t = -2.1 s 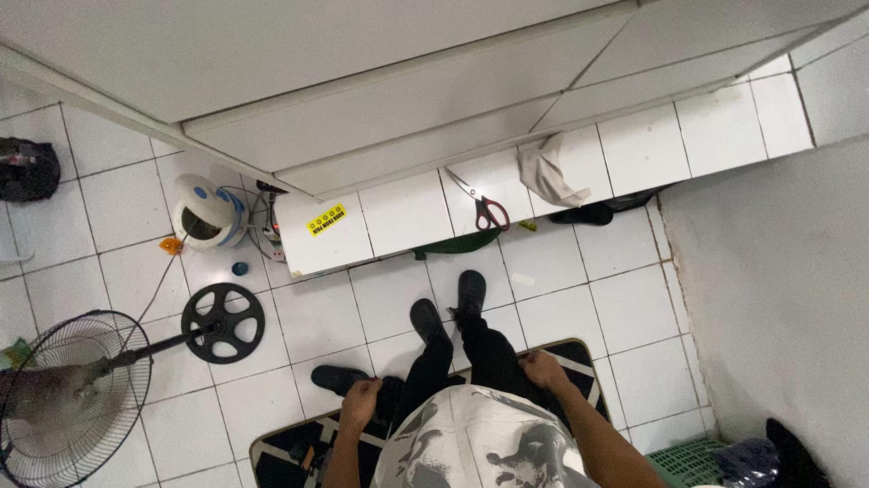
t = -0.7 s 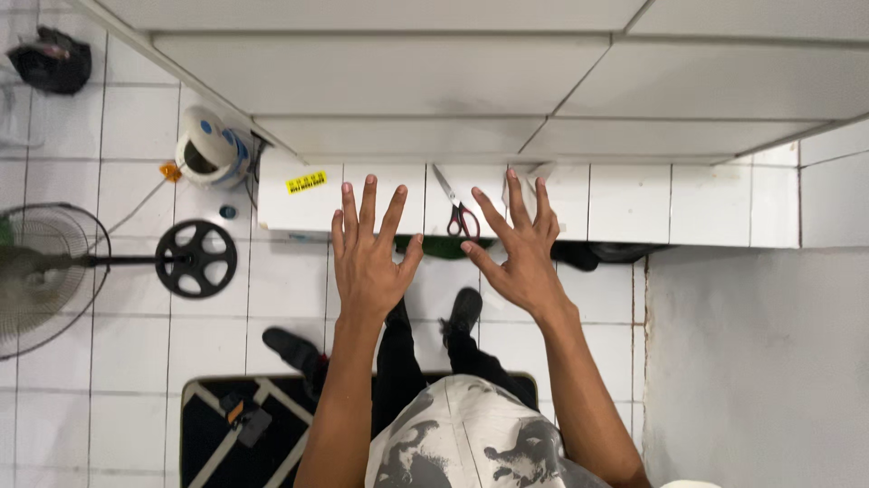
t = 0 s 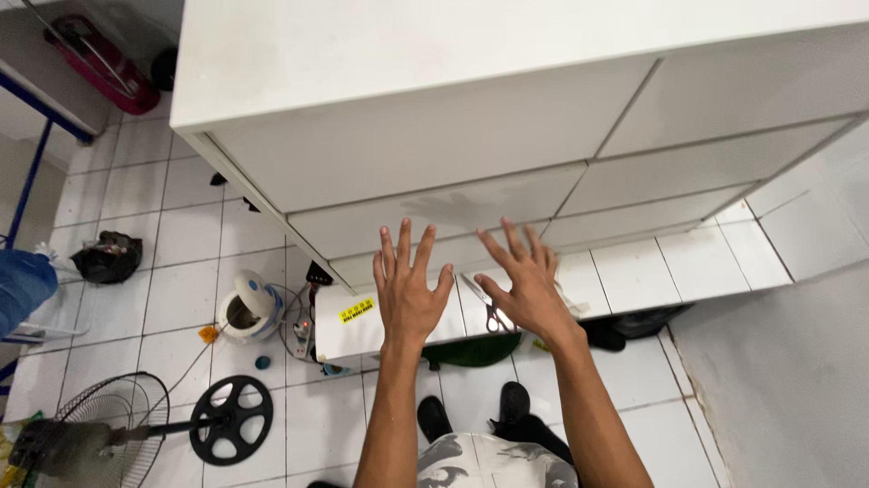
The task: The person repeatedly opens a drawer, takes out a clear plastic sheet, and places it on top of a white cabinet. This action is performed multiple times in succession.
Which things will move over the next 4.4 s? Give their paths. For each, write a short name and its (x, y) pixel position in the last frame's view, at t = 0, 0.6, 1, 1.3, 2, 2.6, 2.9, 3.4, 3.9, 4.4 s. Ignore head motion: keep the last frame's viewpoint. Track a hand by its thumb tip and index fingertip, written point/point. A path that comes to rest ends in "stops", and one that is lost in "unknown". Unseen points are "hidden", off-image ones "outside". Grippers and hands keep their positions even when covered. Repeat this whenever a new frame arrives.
white drawer: (437, 260) (437, 260) (437, 260) (437, 260) (440, 262) (444, 268) (451, 297) (467, 328) (466, 352) (464, 373)
left hand: (450, 270)/(434, 229) (439, 272)/(419, 245) (463, 282)/(443, 255) (457, 292)/(437, 263) (407, 290)/(396, 257) (409, 284)/(395, 268) (410, 291)/(403, 302) (450, 324)/(423, 278) (458, 355)/(422, 295) (458, 358)/(427, 315)
right hand: (477, 283)/(481, 236) (483, 259)/(481, 235) (498, 274)/(493, 240) (499, 271)/(497, 234) (456, 278)/(465, 242) (462, 272)/(467, 252) (476, 280)/(484, 283) (483, 321)/(493, 274) (486, 351)/(506, 288) (487, 369)/(507, 309)

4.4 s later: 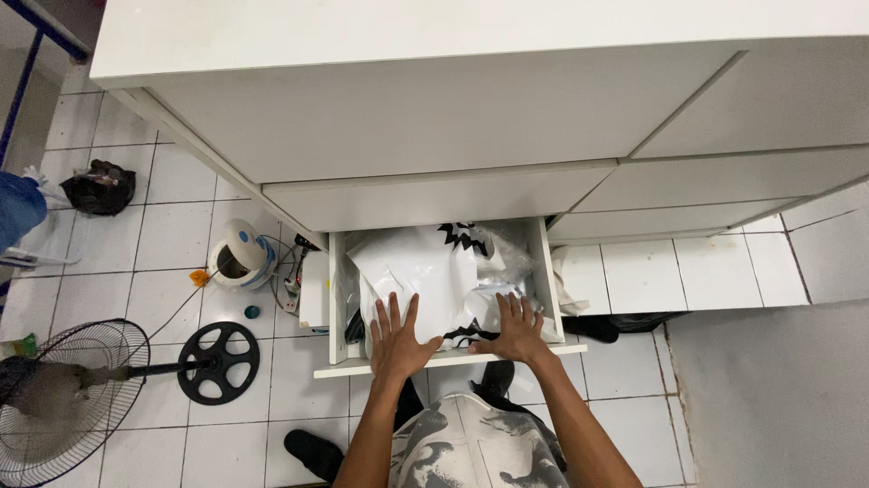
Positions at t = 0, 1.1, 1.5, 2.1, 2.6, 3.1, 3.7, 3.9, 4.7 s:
clear plastic zip bag: (500, 258) (500, 258) (504, 260) (515, 254) (490, 255) (504, 277) (599, 273) (617, 278) (614, 290)
left hand: (442, 344)/(414, 295) (444, 339)/(423, 287) (444, 338)/(418, 288) (443, 316)/(411, 279) (430, 257)/(415, 231) (438, 258)/(439, 260) (440, 260)/(438, 257) (455, 272)/(453, 269) (453, 278)/(453, 275)
right hand: (471, 357)/(501, 296) (500, 337)/(528, 280) (500, 293)/(525, 274) (509, 260)/(509, 256) (528, 242)/(526, 248) (614, 299)/(599, 293) (635, 273)/(644, 272) (633, 266)/(633, 262) (635, 283)/(640, 282)

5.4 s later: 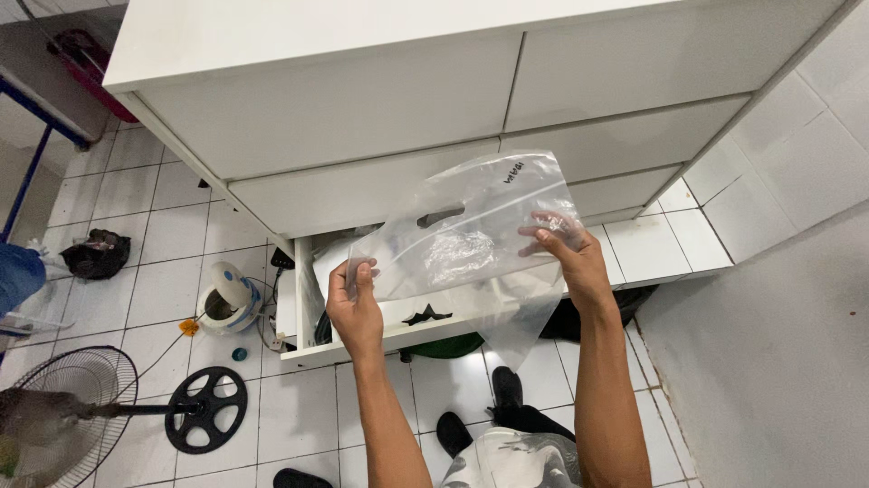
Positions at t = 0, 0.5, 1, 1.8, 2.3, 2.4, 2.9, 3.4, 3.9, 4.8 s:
clear plastic zip bag: (464, 247) (542, 242) (624, 187) (593, 161) (602, 149) (606, 149) (638, 125) (649, 97) (666, 46) (612, 16)
left hand: (366, 266)/(365, 262) (437, 246)/(432, 241) (537, 192)/(532, 189) (509, 176)/(511, 170) (522, 148)/(520, 143) (532, 142)/(527, 140) (579, 119)/(571, 116) (557, 104)/(530, 100) (565, 31)/(561, 36) outside
right hand: (533, 234)/(531, 218) (611, 251)/(609, 238) (684, 208)/(683, 199) (659, 177)/(656, 176) (663, 158)/(663, 157) (665, 149)/(667, 152) (688, 119)/(683, 118) (746, 56)/(727, 60) outside outside

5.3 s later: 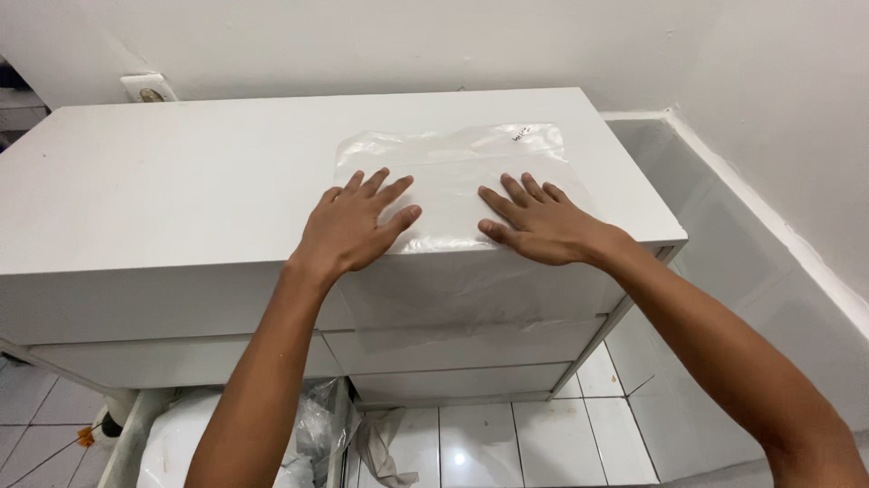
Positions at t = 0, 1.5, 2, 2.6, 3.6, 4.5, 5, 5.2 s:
clear plastic zip bag: (455, 228) (465, 216) (467, 214) (493, 198) (501, 190) stops
left hand: (412, 213)/(401, 184) (435, 196)/(430, 167) (457, 228)/(454, 190) (485, 192)/(482, 160) (472, 189)/(461, 156) (175, 391)/(162, 315) (144, 448)/(136, 392) (146, 443)/(132, 394)
right hand: (485, 227)/(486, 189) (486, 204)/(499, 169) (519, 230)/(516, 196) (531, 191)/(537, 160) (543, 202)/(544, 163) (190, 388)/(229, 308) (160, 467)/(183, 405) (183, 448)/(201, 395)

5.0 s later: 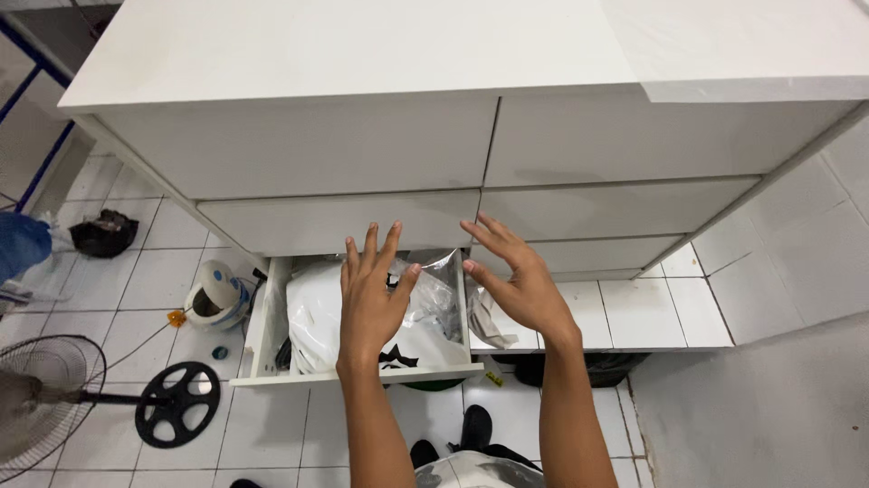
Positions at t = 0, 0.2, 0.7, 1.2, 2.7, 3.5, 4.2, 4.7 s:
clear plastic zip bag: hidden hidden hidden hidden (285, 303) (250, 283) (239, 282) (270, 273)
left hand: (420, 266)/(398, 223) (406, 269)/(380, 230) (369, 264)/(351, 227) (270, 299)/(259, 266) (268, 298)/(268, 297) (237, 260)/(239, 256) (148, 263)/(146, 257) (208, 262)/(147, 231)
right hand: (463, 269)/(465, 224) (459, 264)/(458, 226) (432, 256)/(434, 225) (360, 292)/(371, 268) (303, 296)/(307, 284) (280, 319)/(275, 283) (279, 273)/(281, 268) (295, 223)/(301, 217)

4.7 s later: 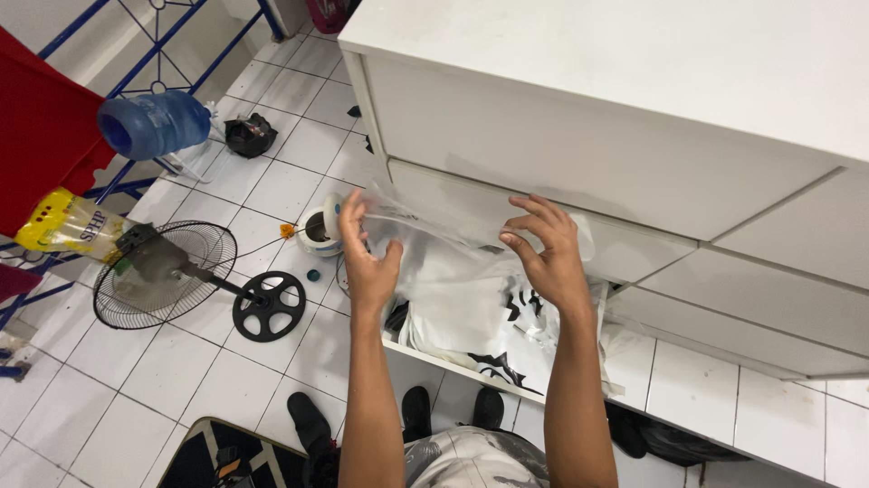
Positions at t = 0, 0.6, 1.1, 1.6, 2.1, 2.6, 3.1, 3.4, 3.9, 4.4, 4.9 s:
clear plastic zip bag: (455, 278) (506, 290) (498, 308) (560, 362) (751, 469) (797, 421) outside outside outside outside outside
left hand: (395, 242)/(356, 193) (435, 227)/(433, 222) (414, 229)/(416, 220) (466, 268)/(466, 257) (640, 345)/(636, 339) (694, 330)/(665, 280) (742, 295)/(738, 291) outside outside outside outside/(855, 69)
right hand: (500, 237)/(506, 231) (575, 265)/(590, 262) (623, 333)/(638, 333) (758, 438)/(770, 446) outside outside outside outside outside outside outside

